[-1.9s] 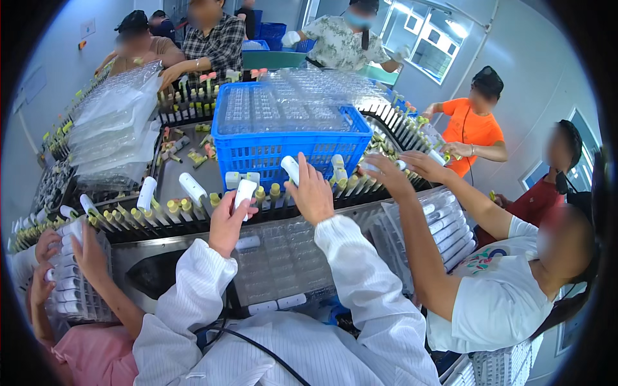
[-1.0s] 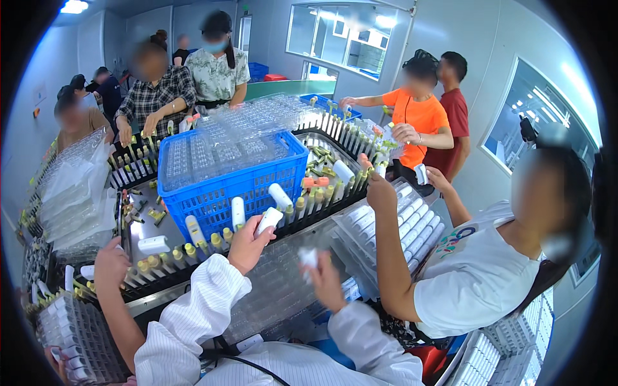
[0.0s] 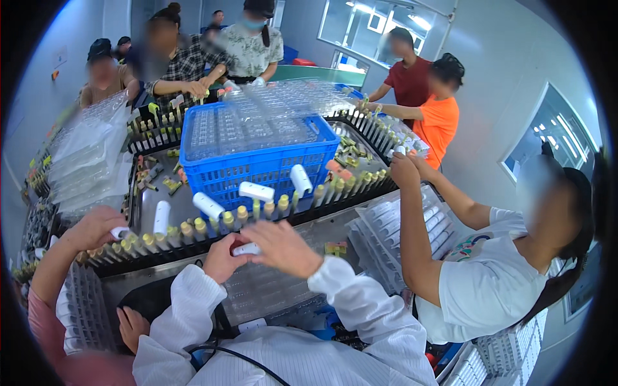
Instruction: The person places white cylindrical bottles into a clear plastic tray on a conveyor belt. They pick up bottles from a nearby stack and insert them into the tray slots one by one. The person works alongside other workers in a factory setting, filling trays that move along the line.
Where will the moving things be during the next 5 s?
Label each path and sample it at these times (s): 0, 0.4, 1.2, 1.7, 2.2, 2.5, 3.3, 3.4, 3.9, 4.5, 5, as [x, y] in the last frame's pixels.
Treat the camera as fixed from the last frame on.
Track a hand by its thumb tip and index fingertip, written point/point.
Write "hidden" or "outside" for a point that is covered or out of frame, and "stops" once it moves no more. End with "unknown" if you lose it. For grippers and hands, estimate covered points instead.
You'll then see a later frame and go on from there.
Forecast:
white bottle: [245, 250] [235, 263] [245, 254] [231, 245] [220, 243] [218, 238] [161, 217] [199, 213] [250, 184] [186, 198] [139, 220]
white bottle: [252, 325] [252, 325] [252, 325] [252, 325] [252, 325] [252, 325] [252, 325] [252, 325] [247, 324] [346, 216] [355, 166]
white bottle: hidden [320, 185] [372, 161] [331, 162] [277, 176] [244, 189] [210, 205] [210, 205] hidden hidden hidden
left hand: [251, 257]/[247, 241] [236, 261]/[231, 246] [244, 263]/[238, 252] [231, 251]/[226, 241] [221, 249]/[216, 240] [217, 243]/[216, 235] [161, 226]/[155, 215] [199, 223]/[196, 211] [250, 185]/[240, 181] [190, 202]/[179, 191] [229, 272]/[227, 255]
right hand: [256, 260]/[247, 231] [322, 197]/[327, 176] [367, 163]/[375, 164] [325, 167]/[335, 165] [277, 188]/[287, 168] [246, 203]/[254, 177] [193, 257]/[191, 228] [226, 305]/[221, 289] [253, 323]/[247, 317] [348, 217]/[344, 207] [352, 178]/[360, 161]

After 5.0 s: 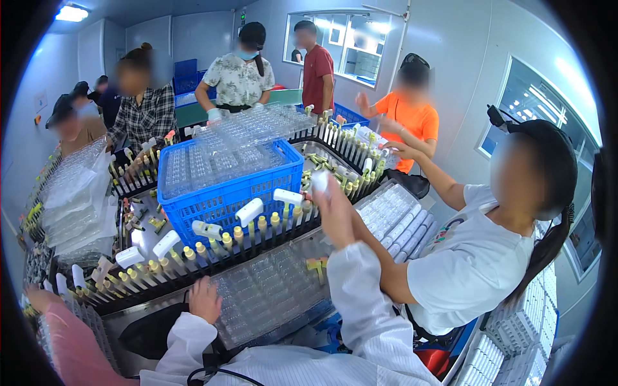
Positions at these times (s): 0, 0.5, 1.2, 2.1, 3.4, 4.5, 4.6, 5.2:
empty clear plastic tray: [267, 292] [267, 292] [267, 293] [415, 324] hidden hidden hidden hidden
tray of white bottles: hidden hidden hidden outside outside [328, 369] [326, 362] [286, 327]
yellow T-shaped clip: [318, 265] [318, 265] [317, 264] [295, 228] stops
left hand: [219, 299]/[215, 283] [226, 306]/[224, 293] [215, 297]/[210, 282] [213, 246]/[208, 239] [395, 384]/[394, 382] [329, 330]/[340, 331] [319, 323]/[331, 322] [226, 310]/[236, 308]
right hand: [319, 194]/[325, 177] [317, 187]/[320, 174] [317, 273]/[321, 264] outside outside outside outside [342, 356]/[341, 349]

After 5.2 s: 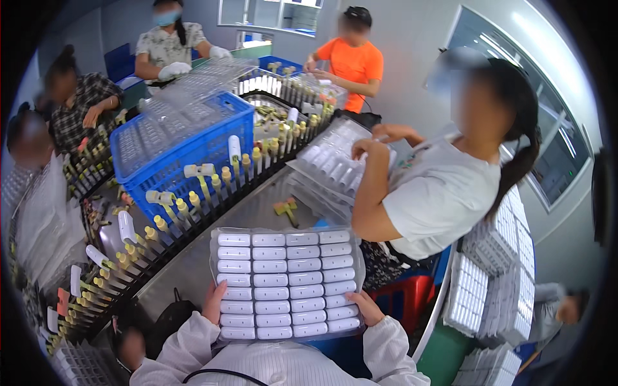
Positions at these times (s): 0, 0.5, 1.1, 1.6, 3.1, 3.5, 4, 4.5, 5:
tray of white bottles: [286, 284] [249, 274] [250, 269] stops
white bottle: hidden hidden [236, 223] [228, 207] hidden hidden hidden hidden hidden
white bottle: hidden hidden [245, 215] [270, 168] [284, 170] [267, 124] [217, 170] [218, 176] [218, 176]
white bottle: hidden hidden hidden hidden hidden hidden hidden [196, 247] [240, 191]
left hand: [222, 287]/[229, 281] [217, 311]/[198, 302] [230, 234]/[229, 228] [230, 220]/[221, 213] [196, 263]/[189, 249] [204, 261]/[202, 250] [189, 266]/[185, 258] [196, 261]/[187, 248] [243, 193]/[238, 190]
right hand: [344, 295]/[337, 289] [291, 224]/[291, 210] [253, 216]/[248, 210] [278, 163]/[267, 164] [295, 167]/[286, 158] [267, 131]/[277, 125] [222, 182]/[223, 158] [209, 248]/[205, 243] [210, 253]/[201, 245]

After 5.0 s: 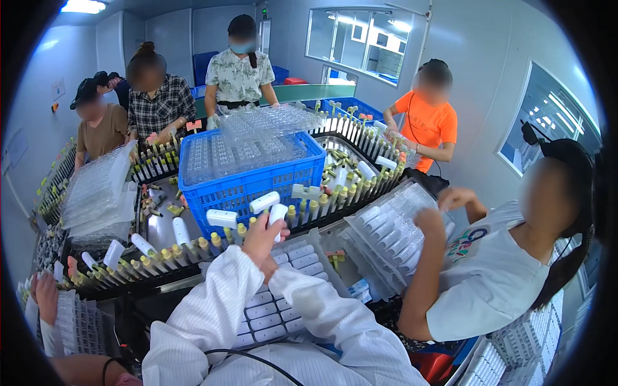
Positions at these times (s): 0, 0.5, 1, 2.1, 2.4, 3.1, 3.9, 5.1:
white bottle: [277, 218] [259, 196] [213, 211] hidden hidden hidden hidden hidden
white bottle: hidden [295, 270] [328, 223] [246, 204] [199, 226] [199, 226] hidden hidden
white bottle: hidden hidden hidden hidden hidden [271, 255] [296, 265] [300, 183]
white bottle: hidden hidden hidden hidden hidden hidden [223, 271] [246, 268]
left hand: [278, 220]/[277, 218] [262, 200]/[254, 199] [218, 216]/[207, 211] [225, 274]/[227, 266] [228, 264]/[228, 262] [225, 272]/[223, 265] [222, 276]/[221, 266] [245, 268]/[245, 261]
right hand: [237, 265]/[232, 255] [286, 280]/[290, 262] [322, 224]/[326, 216] [277, 205]/[282, 179] [278, 261]/[274, 252] [278, 258]/[275, 249] [299, 262]/[290, 261] [297, 190]/[307, 171]

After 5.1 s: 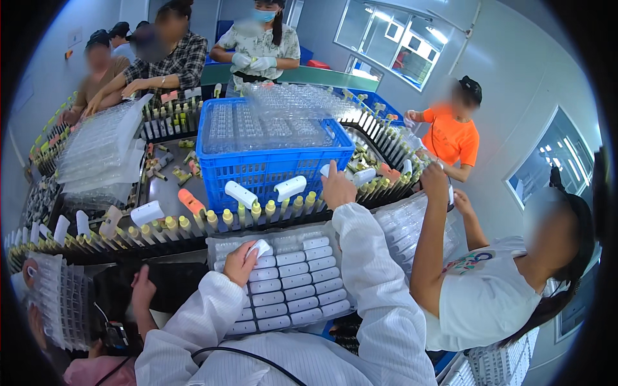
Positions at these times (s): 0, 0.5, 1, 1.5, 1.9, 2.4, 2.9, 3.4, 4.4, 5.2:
white bottle: hidden [311, 244] [306, 243] [320, 227] [365, 191] [416, 158] [364, 162] [422, 174] hidden hidden
white bottle: hidden hidden hidden hidden hidden hidden hidden hidden [315, 253] [368, 197]
right hand: [322, 178]/[336, 161] [312, 248]/[306, 237] [310, 247]/[306, 236] [324, 224]/[319, 218] [374, 186]/[364, 179] [411, 160]/[417, 155] [362, 166]/[372, 158] [414, 169]/[417, 176] [318, 243]/[317, 233] [367, 193]/[366, 192]

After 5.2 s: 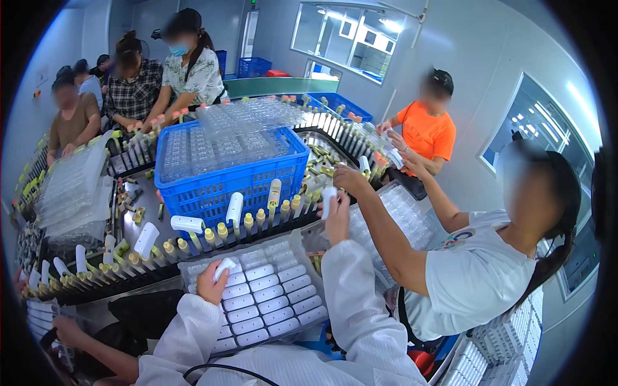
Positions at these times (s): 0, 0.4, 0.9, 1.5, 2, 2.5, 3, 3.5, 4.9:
white bottle: [328, 202] [276, 185] [267, 197] [267, 197] [267, 197] [267, 197] hidden hidden hidden
white bottle: hidden hidden hidden [251, 274] [347, 182] [327, 175] [294, 190] [294, 190] hidden
right hand: [329, 198]/[328, 196] [275, 186]/[287, 185] [245, 245]/[249, 223] [256, 276]/[251, 266] [341, 182]/[344, 178] [324, 182]/[326, 166] [291, 242]/[289, 224] [290, 277]/[287, 268] [265, 289]/[260, 279]

